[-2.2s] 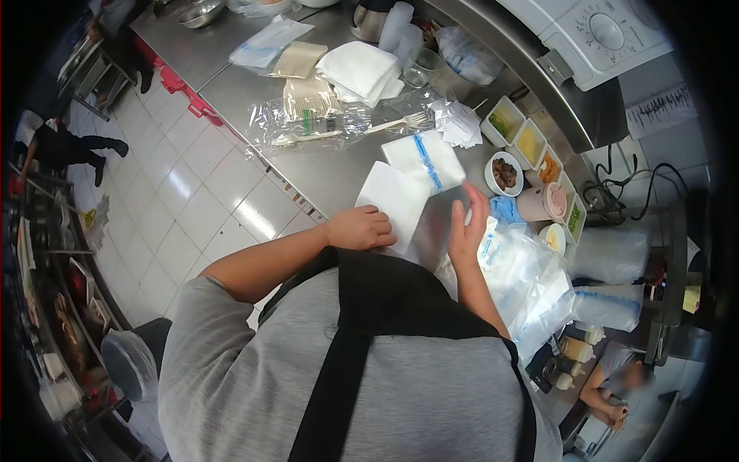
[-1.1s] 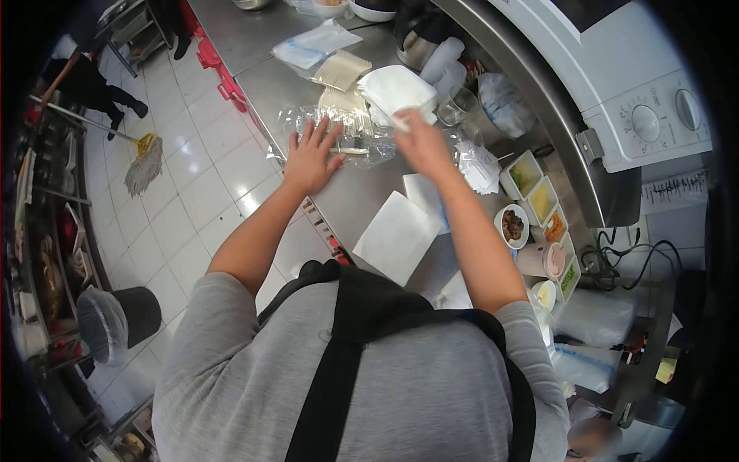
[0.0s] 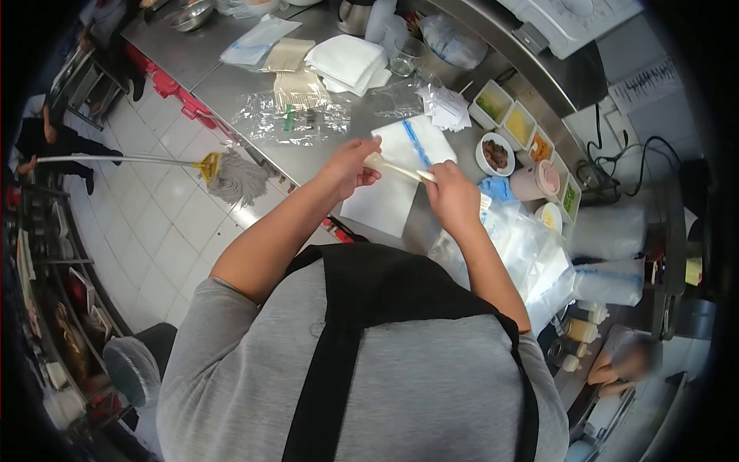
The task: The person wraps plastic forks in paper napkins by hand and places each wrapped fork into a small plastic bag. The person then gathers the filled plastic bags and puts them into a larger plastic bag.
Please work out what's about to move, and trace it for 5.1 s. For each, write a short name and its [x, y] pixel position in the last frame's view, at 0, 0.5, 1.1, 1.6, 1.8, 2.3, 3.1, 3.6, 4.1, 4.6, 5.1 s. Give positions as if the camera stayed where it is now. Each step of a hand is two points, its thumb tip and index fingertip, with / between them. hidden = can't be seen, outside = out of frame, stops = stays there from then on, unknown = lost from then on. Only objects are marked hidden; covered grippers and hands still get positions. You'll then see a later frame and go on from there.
cream plastic fork: [425, 176] [429, 205] [379, 200] [385, 213] [385, 211] [387, 182] hidden hidden hidden hidden hidden
cream plastic spoon: [394, 167] [383, 209] [373, 212] [377, 222] [379, 219] [380, 190] hidden hidden hidden hidden hidden
white paper napkin: [381, 203] [381, 203] [381, 203] [381, 203] [381, 203] [380, 196] [378, 191] [382, 181] [394, 199] [453, 251] [453, 254]
left hand: [381, 145]/[377, 150] [367, 176]/[374, 176] [367, 173]/[373, 177] [375, 186]/[380, 187] [372, 185]/[380, 187] [345, 219]/[353, 199] [360, 194]/[355, 187] [368, 169]/[367, 154] [383, 171]/[382, 165] [480, 184]/[488, 186] [448, 163]/[450, 150]
right hand: [427, 182]/[432, 176] [425, 198]/[426, 189] [398, 220]/[391, 212] [389, 218]/[389, 211] [391, 216]/[391, 209] [397, 190]/[399, 186] [383, 214]/[390, 201] [392, 185]/[401, 181] [402, 199]/[402, 163] [465, 259]/[458, 250] [468, 263]/[461, 255]

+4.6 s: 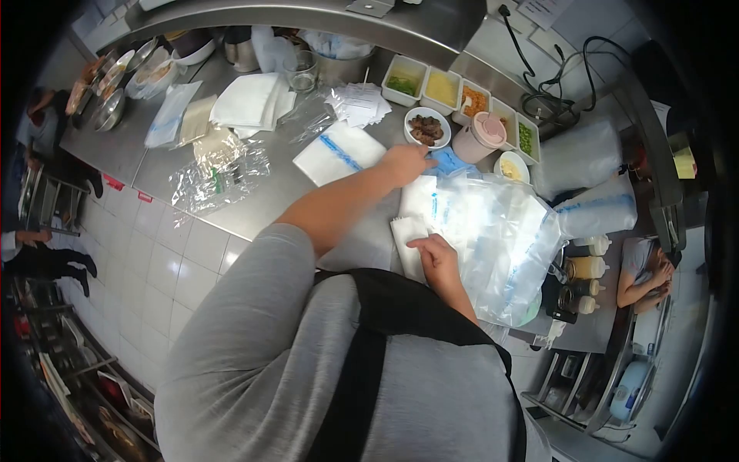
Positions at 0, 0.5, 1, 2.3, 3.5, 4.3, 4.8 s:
white paper napkin: [411, 245] [414, 246] [408, 249] [388, 229] [346, 155] [388, 197] [389, 248]
small clear plastic bag with blue stripe: [339, 154] [339, 154] [342, 160] [326, 113] [289, 69] [363, 193] [360, 177]
left hand: [419, 165]/[429, 164] [374, 160]/[371, 147] [351, 161]/[349, 157] [326, 145]/[320, 123] [271, 94]/[283, 78] [325, 191]/[350, 163] [356, 235]/[395, 213]
right hand: [424, 250]/[413, 244] [430, 252]/[419, 247] [423, 255]/[412, 249] [397, 240]/[385, 231] [345, 159]/[342, 149] [376, 221]/[386, 202] [372, 248]/[376, 225]

